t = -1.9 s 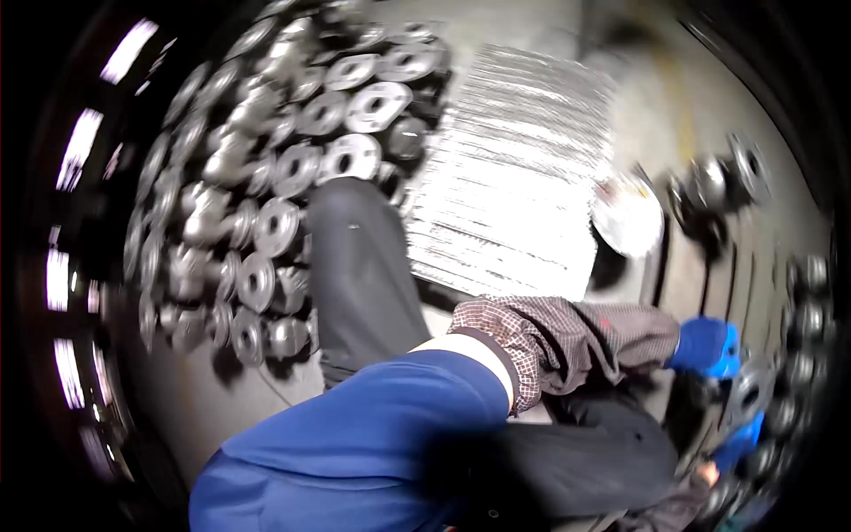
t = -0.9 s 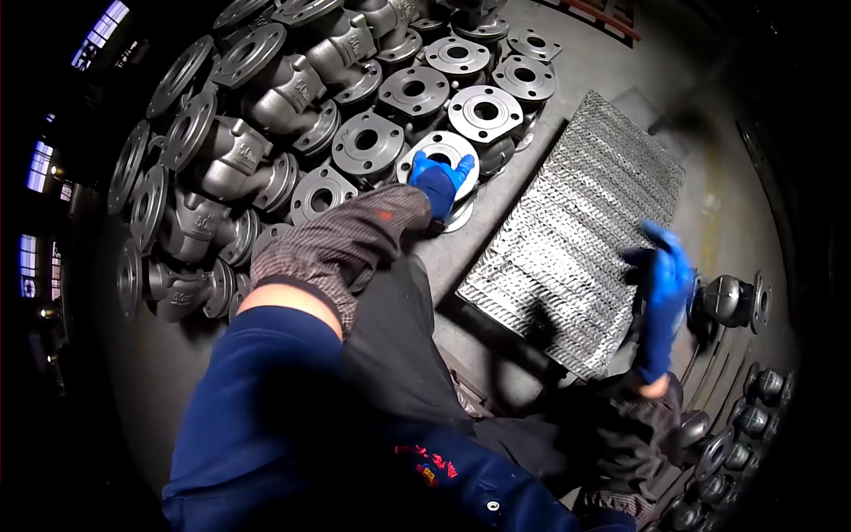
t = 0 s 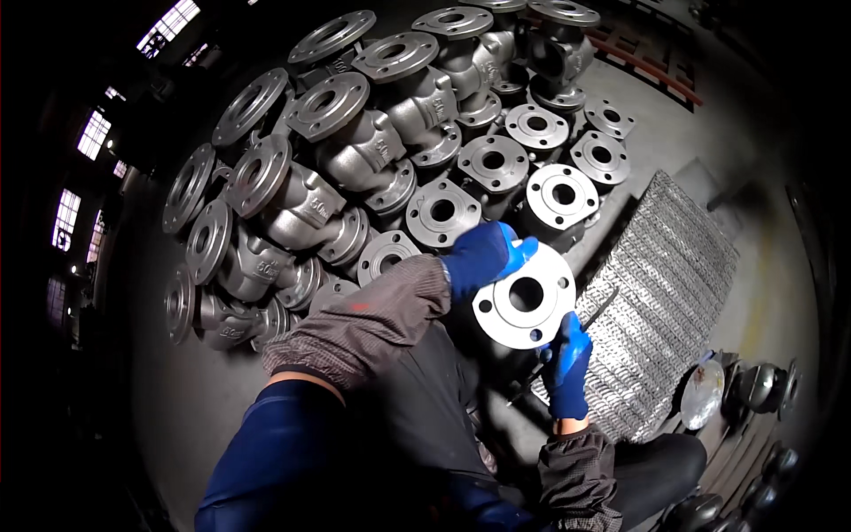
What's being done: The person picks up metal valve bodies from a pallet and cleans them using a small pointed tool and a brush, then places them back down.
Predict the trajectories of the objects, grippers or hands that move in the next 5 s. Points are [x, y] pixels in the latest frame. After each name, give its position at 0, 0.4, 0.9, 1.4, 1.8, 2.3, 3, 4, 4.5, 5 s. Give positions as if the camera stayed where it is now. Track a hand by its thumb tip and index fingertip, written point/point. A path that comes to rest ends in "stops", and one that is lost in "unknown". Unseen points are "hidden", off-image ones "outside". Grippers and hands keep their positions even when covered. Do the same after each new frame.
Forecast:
flanged gray metal valve body: [520, 306] [611, 364] [659, 397] [664, 403] [672, 427] [658, 432] [638, 421] [649, 424] [647, 362] [618, 345]
thin metal scraper tool: [574, 335] [668, 363] [703, 397] [726, 389] [733, 422] [716, 434] [718, 436] [716, 442] [691, 373] [680, 406]
left hand: [530, 243]/[503, 255] [599, 279]/[595, 273] [660, 327]/[647, 334] [670, 353]/[679, 331] [697, 401]/[690, 392] [662, 394]/[658, 386] [636, 398]/[641, 383] [666, 393]/[666, 377] [611, 402]/[660, 332] [541, 332]/[571, 267]
right hand: [561, 323]/[549, 324] [643, 362]/[643, 347] [704, 373]/[693, 378] [710, 391]/[696, 387] [699, 424]/[715, 399] [680, 434]/[691, 416] [683, 431]/[683, 410] [691, 436]/[690, 410] [667, 358]/[663, 344] [682, 382]/[664, 382]

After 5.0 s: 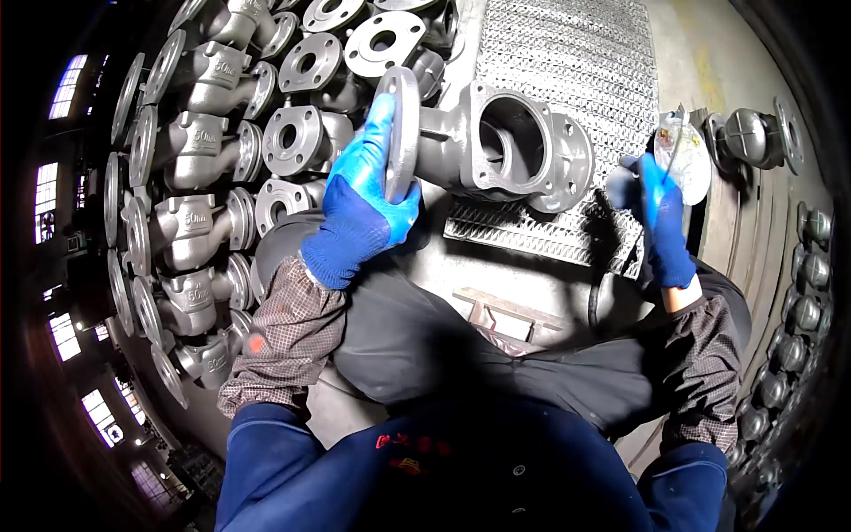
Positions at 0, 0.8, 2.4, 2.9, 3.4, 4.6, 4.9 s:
flanged gray metal valve body: [485, 144] [465, 163] [481, 142] [505, 135] [485, 125] [512, 178] [526, 180]
thin metal scraper tool: [660, 186] [609, 181] [608, 170] [606, 170] [622, 172] [646, 156] [664, 173]
left hand: [410, 179]/[386, 97] [401, 139]/[371, 91] [406, 105]/[392, 68] [477, 139]/[454, 43] [424, 94]/[376, 62] [478, 124]/[476, 100] [478, 111]/[482, 110]
right hand: [646, 156]/[624, 164] [588, 153]/[569, 172] [594, 134]/[574, 155] [616, 136]/[594, 137] [611, 133]/[588, 144] [612, 139]/[584, 114] [636, 146]/[603, 133]

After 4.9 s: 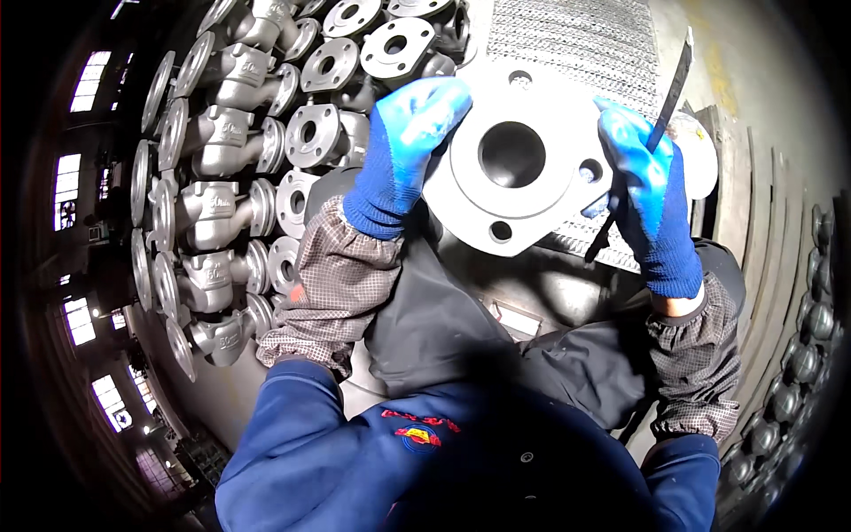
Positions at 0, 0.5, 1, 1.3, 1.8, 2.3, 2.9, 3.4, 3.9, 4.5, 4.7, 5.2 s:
flanged gray metal valve body: [515, 160] [560, 164] [572, 180] [571, 180] [551, 185] [523, 187] [511, 176] [516, 186] [525, 181] [537, 179] [529, 176] [548, 184]
thin metal scraper tool: [649, 149] [733, 169] [674, 237] [671, 242] [650, 237] [600, 258] [614, 212] [588, 249] [612, 237] [621, 231] [621, 231] [668, 213]
left hand: [466, 98]/[475, 99] [589, 128]/[577, 117] [527, 89]/[531, 73] [488, 97]/[504, 117] [485, 132]/[482, 108] [463, 146]/[446, 91] [435, 149]/[416, 116] [460, 151]/[442, 95] [450, 149]/[434, 98] [481, 146]/[473, 95] [466, 136]/[458, 94] [449, 108]/[481, 96]
right hand: [615, 122]/[589, 116] [712, 135]/[686, 111] [653, 232]/[666, 207] [651, 233]/[664, 212] [625, 219]/[636, 195] [582, 211]/[584, 186] [589, 202]/[607, 169] [575, 219]/[583, 192] [624, 197]/[601, 197] [615, 198]/[623, 184] [649, 187]/[624, 177] [664, 176]/[632, 155]

